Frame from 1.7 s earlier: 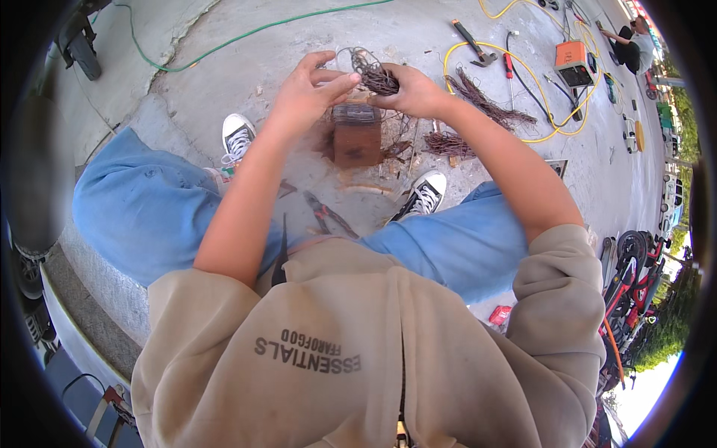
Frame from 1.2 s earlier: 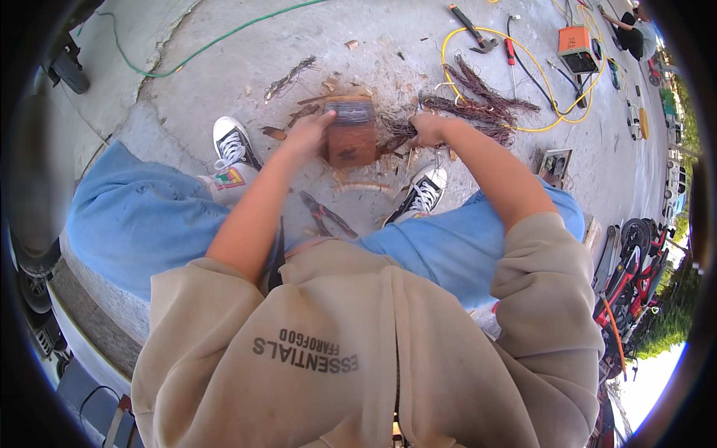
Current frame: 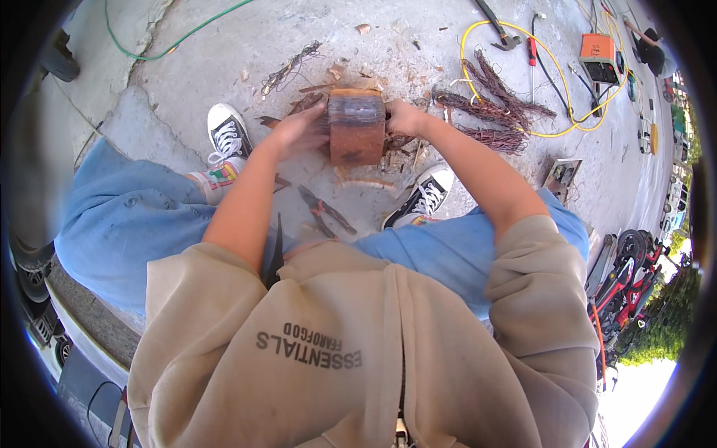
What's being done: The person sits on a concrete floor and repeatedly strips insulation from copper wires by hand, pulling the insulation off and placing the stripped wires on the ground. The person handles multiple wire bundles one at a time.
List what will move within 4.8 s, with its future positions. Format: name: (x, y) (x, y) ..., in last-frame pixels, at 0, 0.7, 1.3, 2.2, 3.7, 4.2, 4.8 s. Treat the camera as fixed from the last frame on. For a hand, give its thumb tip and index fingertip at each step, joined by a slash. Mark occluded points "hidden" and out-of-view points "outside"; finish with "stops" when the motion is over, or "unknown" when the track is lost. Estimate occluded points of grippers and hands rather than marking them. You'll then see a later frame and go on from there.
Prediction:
coiled copper wire bundle: (322, 123) (294, 117) (419, 89) (390, 120) (254, 107) (379, 42) (462, 0)
left hand: (323, 115)/(328, 115) (282, 112)/(280, 104) (322, 99)/(325, 96) (331, 122)/(344, 115) (227, 96)/(218, 77) (286, 61)/(294, 46) (303, 74)/(303, 88)
right hand: (383, 131)/(376, 123) (343, 154)/(307, 85) (419, 118)/(426, 90) (392, 134)/(387, 119) (316, 155)/(302, 70) (337, 50)/(349, 67) outside

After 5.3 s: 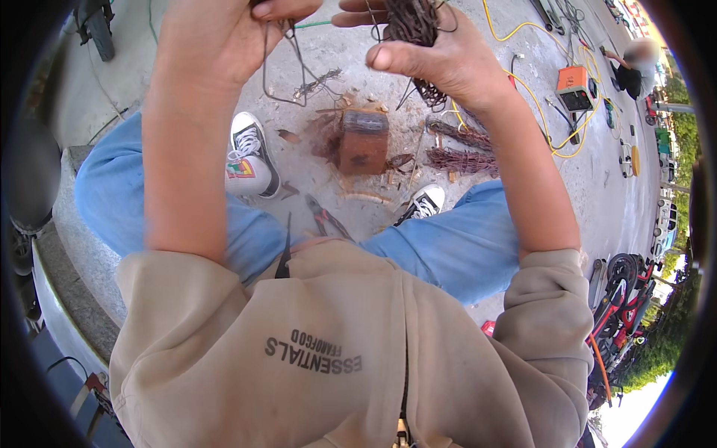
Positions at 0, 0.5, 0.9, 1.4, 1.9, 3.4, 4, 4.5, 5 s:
coiled copper wire bundle: (416, 39) (494, 34) (424, 78) (426, 102) (444, 85) (394, 94) (440, 120) (434, 144) (431, 165)
left hand: outside (396, 45)/(403, 65) (408, 100)/(406, 94) (400, 117)/(402, 106) (410, 104)/(410, 102) (401, 44)/(395, 58) (387, 55)/(373, 49) (429, 163)/(425, 146) (423, 172)/(420, 152)
right hand: (359, 39)/(359, 10) (465, 3)/(458, 10) (421, 105)/(435, 91) (433, 126)/(449, 121) (421, 123)/(436, 127) (386, 130)/(386, 131) (440, 140)/(455, 134) (446, 156)/(446, 144) (426, 181)/(435, 170)

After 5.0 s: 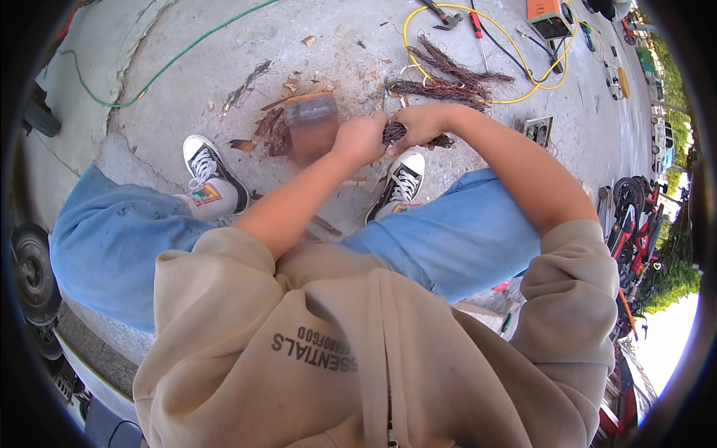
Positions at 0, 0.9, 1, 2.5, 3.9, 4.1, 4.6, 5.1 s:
coiled copper wire bundle: (398, 133) (353, 126) (353, 126) (377, 134) (284, 133) (266, 128) (308, 62) (368, 132)
left hand: (391, 143)/(382, 122) (264, 117)/(272, 123) (262, 117)/(270, 122) (293, 127)/(305, 121) (277, 133)/(276, 127) (252, 129)/(251, 124) (294, 71)/(289, 54) (292, 130)/(298, 121)
right hand: (394, 155)/(403, 137) (352, 134)/(347, 126) (352, 132)/(347, 126) (374, 147)/(388, 150) (350, 111)/(342, 92) (308, 116)/(286, 73) (297, 87)/(296, 82) (363, 145)/(366, 129)

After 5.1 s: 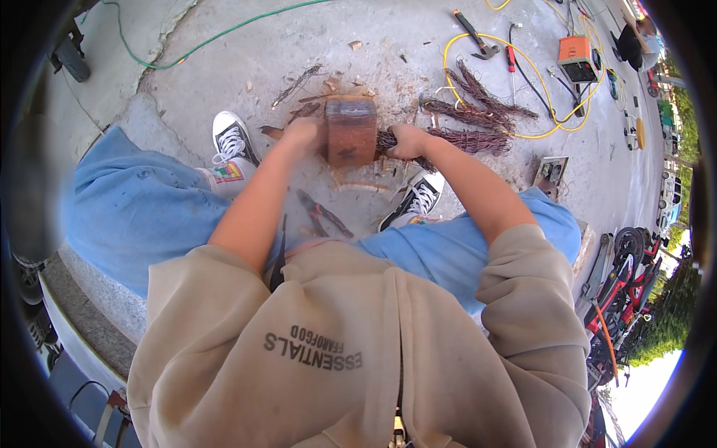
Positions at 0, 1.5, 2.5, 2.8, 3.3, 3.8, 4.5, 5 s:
coiled copper wire bundle: (394, 143) (322, 135) (310, 58) (341, 54) (339, 57) (384, 42) (405, 111) (395, 122)
left hand: (322, 127)/(329, 120) (319, 138)/(319, 129) (300, 58)/(280, 24) (330, 91)/(334, 104) (314, 58)/(318, 72) (317, 46)/(331, 48) (327, 145)/(336, 138) (324, 140)/(334, 132)
right hand: (388, 154)/(392, 140) (378, 139)/(373, 130) (307, 91)/(319, 82) (313, 66)/(328, 74) (348, 86)/(358, 69) (371, 70)/(387, 66) (387, 100)/(373, 113) (376, 116)/(369, 121)

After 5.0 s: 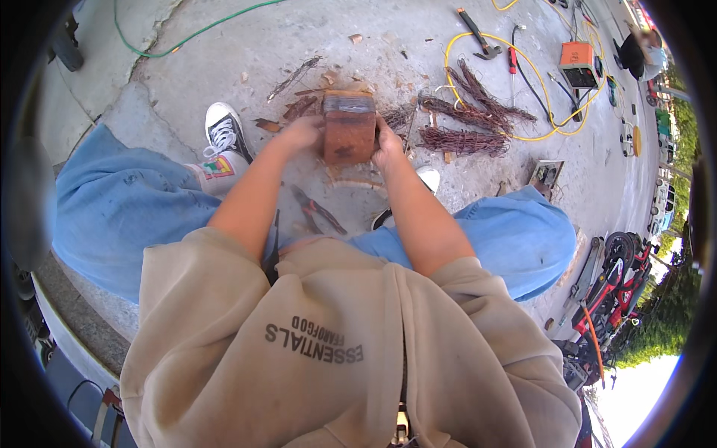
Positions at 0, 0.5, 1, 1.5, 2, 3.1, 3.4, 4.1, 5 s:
coiled copper wire bundle: (392, 119) (388, 122) (309, 118) (302, 96) (431, 87) (404, 133) (381, 124) (314, 132) (286, 91)
left hand: (318, 134)/(329, 127) (306, 137)/(319, 135) (301, 112)/(305, 115) (296, 77)/(291, 66) (311, 70)/(316, 70) (312, 108)/(319, 109) (296, 83)/(297, 80) (311, 121)/(314, 119) (284, 76)/(278, 71)
right hand: (373, 112)/(365, 116) (393, 101)/(382, 114) (365, 126)/(357, 127) (333, 103)/(348, 50) (406, 88)/(416, 90) (391, 111)/(385, 112) (387, 104)/(378, 110) (363, 119)/(354, 120) (280, 135)/(296, 76)

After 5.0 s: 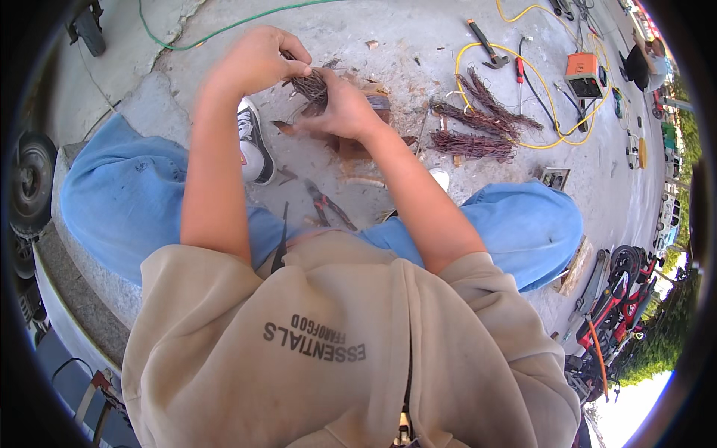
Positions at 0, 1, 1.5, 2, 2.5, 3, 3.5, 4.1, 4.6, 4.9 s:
coiled copper wire bundle: (309, 83) (457, 89) (457, 82) (453, 87) (447, 99) (408, 123) (393, 126) (324, 122) (302, 110) (334, 68)
left hand: (309, 67)/(304, 63) (430, 132)/(424, 62) (450, 118)/(438, 92) (444, 120)/(428, 115) (436, 123)/(417, 104) (325, 100)/(331, 101) (324, 113)/(324, 115) (323, 139)/(306, 134) (271, 117)/(260, 101) (316, 66)/(320, 41)
right hand: (301, 123)/(318, 71) (451, 71)/(449, 76) (439, 64)/(445, 72) (436, 64)/(441, 72) (439, 86)/(456, 98) (403, 108)/(402, 116) (400, 113)/(398, 116) (376, 122)/(368, 124) (338, 103)/(352, 57) (314, 95)/(333, 56)

